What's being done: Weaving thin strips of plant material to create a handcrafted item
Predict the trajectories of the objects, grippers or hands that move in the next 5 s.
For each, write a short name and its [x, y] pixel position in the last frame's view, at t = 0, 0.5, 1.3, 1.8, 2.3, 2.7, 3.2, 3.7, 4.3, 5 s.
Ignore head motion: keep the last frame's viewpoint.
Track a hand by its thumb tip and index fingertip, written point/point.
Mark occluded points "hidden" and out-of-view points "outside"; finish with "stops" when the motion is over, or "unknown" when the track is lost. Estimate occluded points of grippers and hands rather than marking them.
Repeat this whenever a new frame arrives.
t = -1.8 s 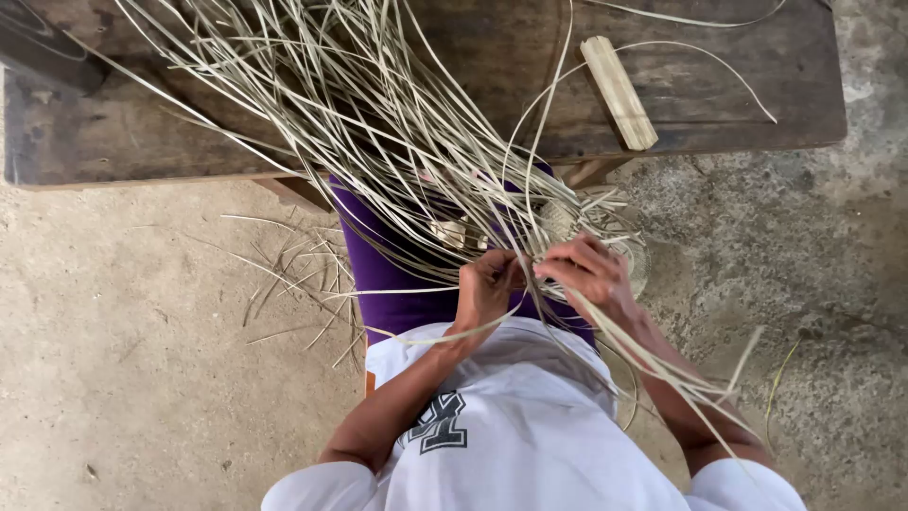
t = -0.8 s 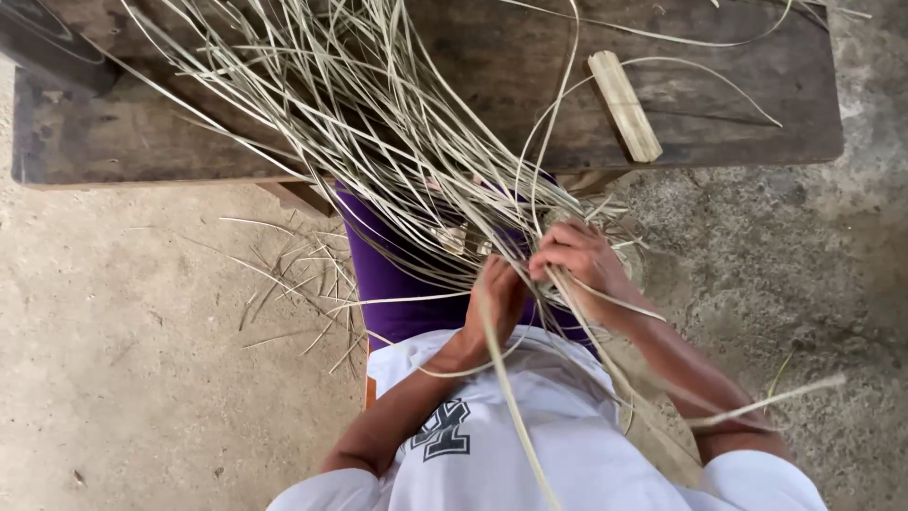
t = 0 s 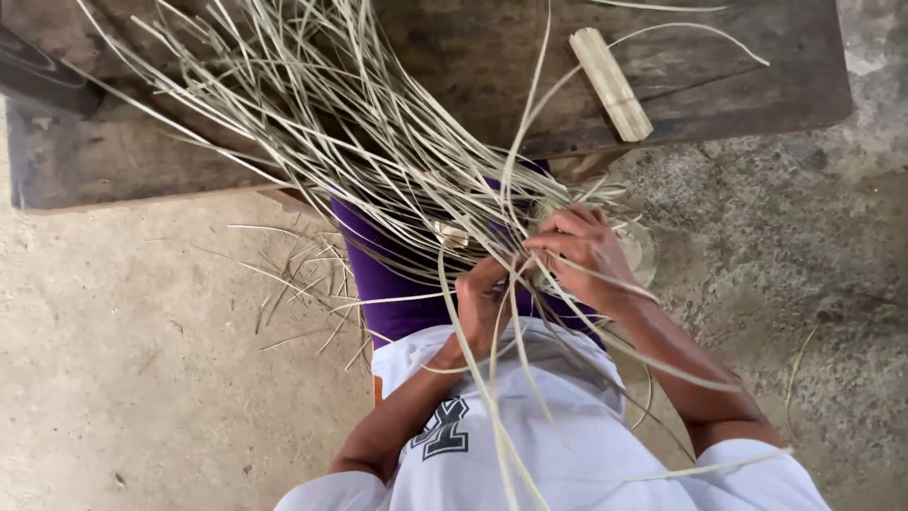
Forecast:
partly woven piece with long plant strips: [471, 204] [478, 209] [485, 204] [491, 206] [489, 207] [488, 210] [496, 212] [494, 216] [514, 218] [504, 227]
left hand: [526, 266]/[534, 257] [517, 261]/[522, 265] [523, 275]/[530, 270] [537, 266]/[540, 273] [535, 271]/[532, 269] [530, 266]/[532, 276] [524, 267]/[525, 267] [513, 269]/[514, 283] [524, 277]/[515, 281] [529, 273]/[522, 281]
right hand: [529, 248]/[528, 243] [539, 287]/[538, 288] [531, 260]/[530, 257] [551, 280]/[543, 287] [527, 257]/[532, 251] [554, 292]/[555, 295] [528, 255]/[535, 256] [553, 290]/[547, 288] [578, 201]/[579, 200] [524, 254]/[534, 263]

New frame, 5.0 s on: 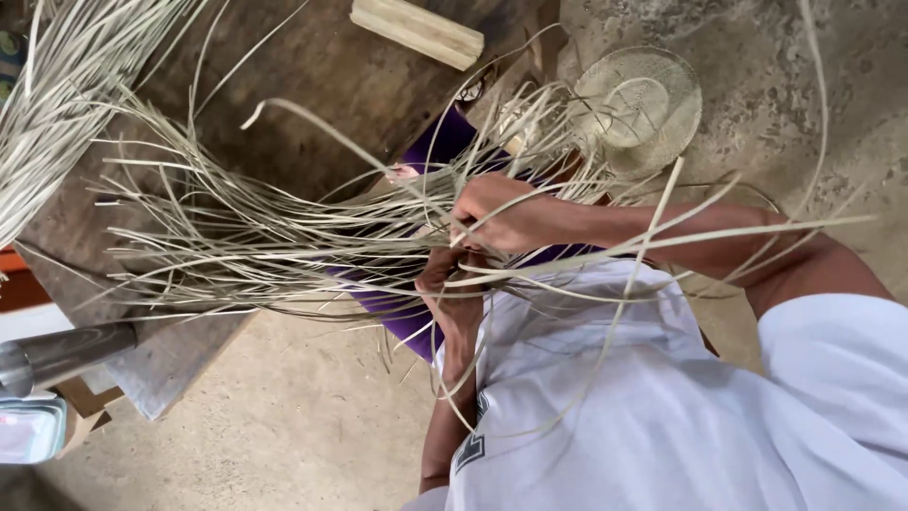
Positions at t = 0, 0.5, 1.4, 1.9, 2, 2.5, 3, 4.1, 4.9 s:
partly woven piece with long plant strips: [426, 230] [420, 228] [421, 218] [416, 213] [417, 211] [415, 234] [414, 217] [423, 194] [400, 218]
left hand: [481, 249]/[480, 260] [467, 255]/[467, 263] [498, 232]/[478, 231] [465, 229]/[462, 240] [449, 227]/[444, 228] [228, 209]/[223, 219] [461, 268]/[436, 265] [461, 247]/[445, 245] [450, 225]/[469, 240]
right hand: [457, 243]/[472, 244] [441, 245]/[455, 257] [503, 225]/[482, 257] [479, 258]/[497, 303] [472, 269]/[499, 299] [504, 289]/[545, 300] [487, 274]/[522, 310] [792, 207]/[779, 167] [560, 264]/[566, 253]

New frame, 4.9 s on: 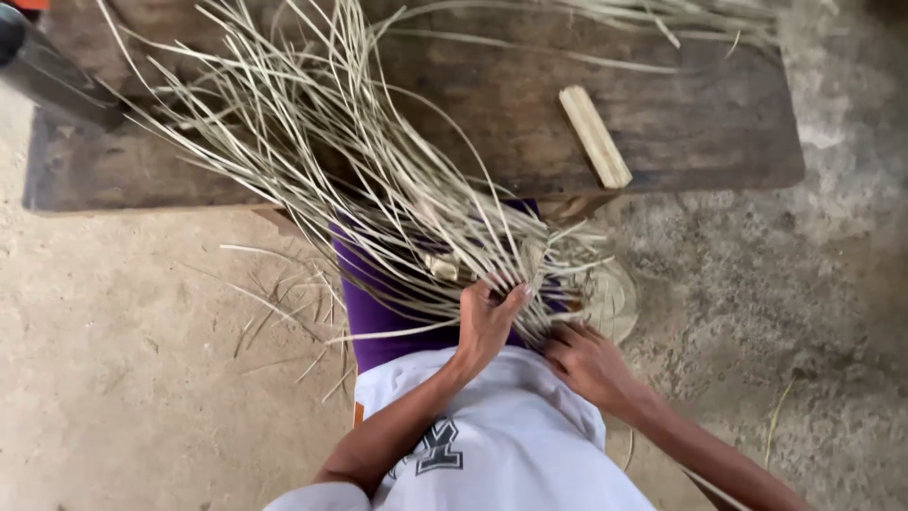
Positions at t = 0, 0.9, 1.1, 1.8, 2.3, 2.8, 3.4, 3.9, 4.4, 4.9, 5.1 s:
partly woven piece with long plant strips: [463, 236] [462, 238] [467, 237] [489, 247] [498, 249] [503, 246] [483, 243] [481, 249] [465, 247] [456, 249] [451, 246]
left hand: [529, 271]/[522, 292] [525, 295]/[520, 310] [525, 297]/[520, 312] [541, 305]/[527, 302] [533, 294]/[525, 289] [544, 288]/[531, 284] [481, 302]/[479, 299] [500, 305]/[499, 310] [501, 306]/[502, 310] [509, 299]/[510, 305] [511, 294]/[515, 304]
right hand: [541, 360]/[548, 354] [519, 297]/[524, 284] [522, 301]/[529, 302] [455, 382]/[459, 382] [450, 381]/[444, 381] [432, 380]/[433, 388] [514, 312]/[522, 318] [526, 306]/[527, 313] [537, 306]/[519, 297] [575, 311]/[561, 281] [545, 311]/[541, 266]

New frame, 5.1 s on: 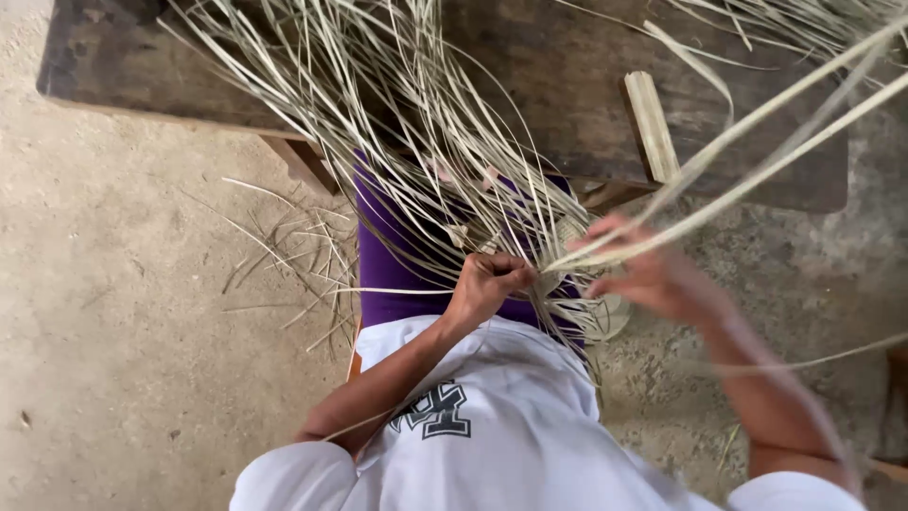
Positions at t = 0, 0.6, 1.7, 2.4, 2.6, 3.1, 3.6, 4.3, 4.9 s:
left hand: [540, 268]/[542, 279] [522, 282]/[532, 280] [528, 280]/[526, 282] [529, 287]/[524, 285] [521, 288]/[525, 283] [529, 285]/[530, 281] [526, 286]/[527, 283] [525, 295]/[520, 287] [513, 277]/[500, 265]
right hand: [576, 290]/[577, 244] [526, 279]/[529, 267] [528, 303]/[531, 302] [524, 265]/[533, 264] [535, 272]/[545, 273] [528, 308]/[536, 316] [541, 292]/[539, 292] [526, 277]/[535, 268] [543, 308]/[548, 308]

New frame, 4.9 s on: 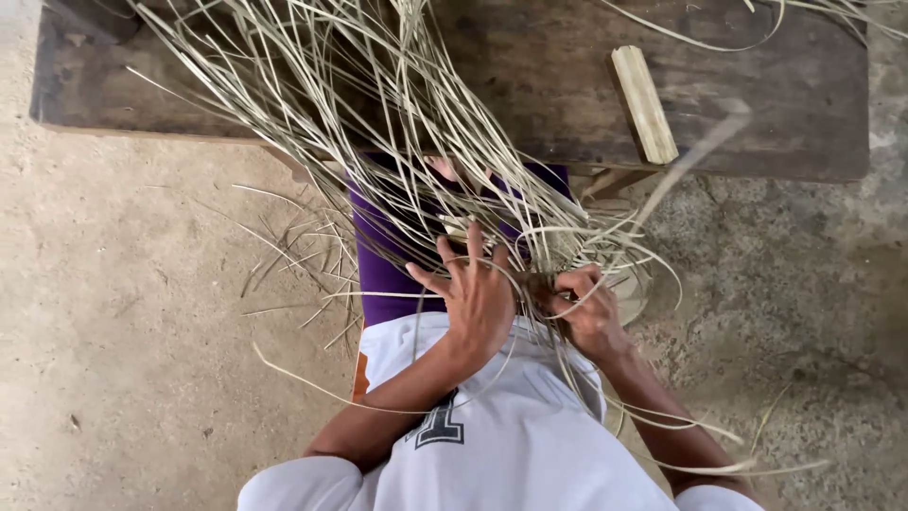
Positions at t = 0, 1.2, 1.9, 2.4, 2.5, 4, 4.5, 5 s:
partly woven piece with long plant strips: [482, 199] [488, 200] [488, 201] [487, 209] [487, 210] [505, 215] [515, 221] [516, 220]
left hand: [512, 272]/[498, 260] [538, 278]/[527, 278] [543, 272]/[550, 287] [527, 288]/[524, 295] [526, 286]/[516, 289] [503, 286]/[497, 292] [523, 278]/[512, 303] [532, 286]/[506, 305]
right hand: [545, 302]/[550, 301] [540, 259]/[555, 244] [558, 291]/[548, 292] [550, 253]/[549, 254] [544, 266]/[552, 263] [592, 290]/[587, 267] [548, 274]/[537, 268] [563, 308]/[555, 305]

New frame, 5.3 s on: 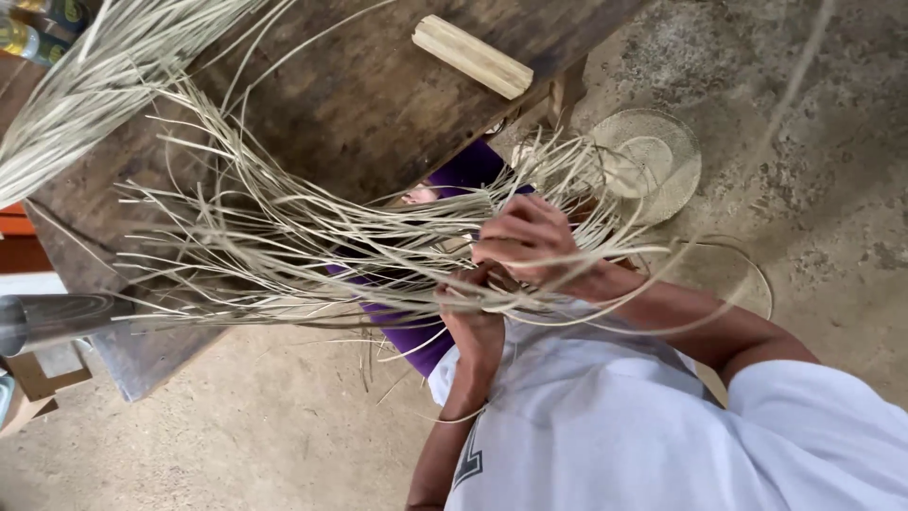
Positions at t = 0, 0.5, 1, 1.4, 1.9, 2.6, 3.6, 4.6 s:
partly woven piece with long plant strips: [434, 241] [434, 238] [435, 241] [432, 240] [418, 242] [410, 254] [415, 250] [415, 228]
left hand: [504, 275]/[493, 276] [485, 277]/[480, 272] [485, 280]/[476, 277] [475, 290]/[492, 274] [460, 240]/[444, 239] [247, 155]/[243, 165] [209, 191]/[198, 180] [388, 257]/[351, 265]
right hand: [490, 239]/[503, 246] [520, 275]/[518, 276] [515, 282]/[488, 277] [516, 301]/[489, 301] [506, 302]/[479, 330] [517, 285]/[534, 321] [600, 310]/[593, 296] [574, 281]/[588, 248]

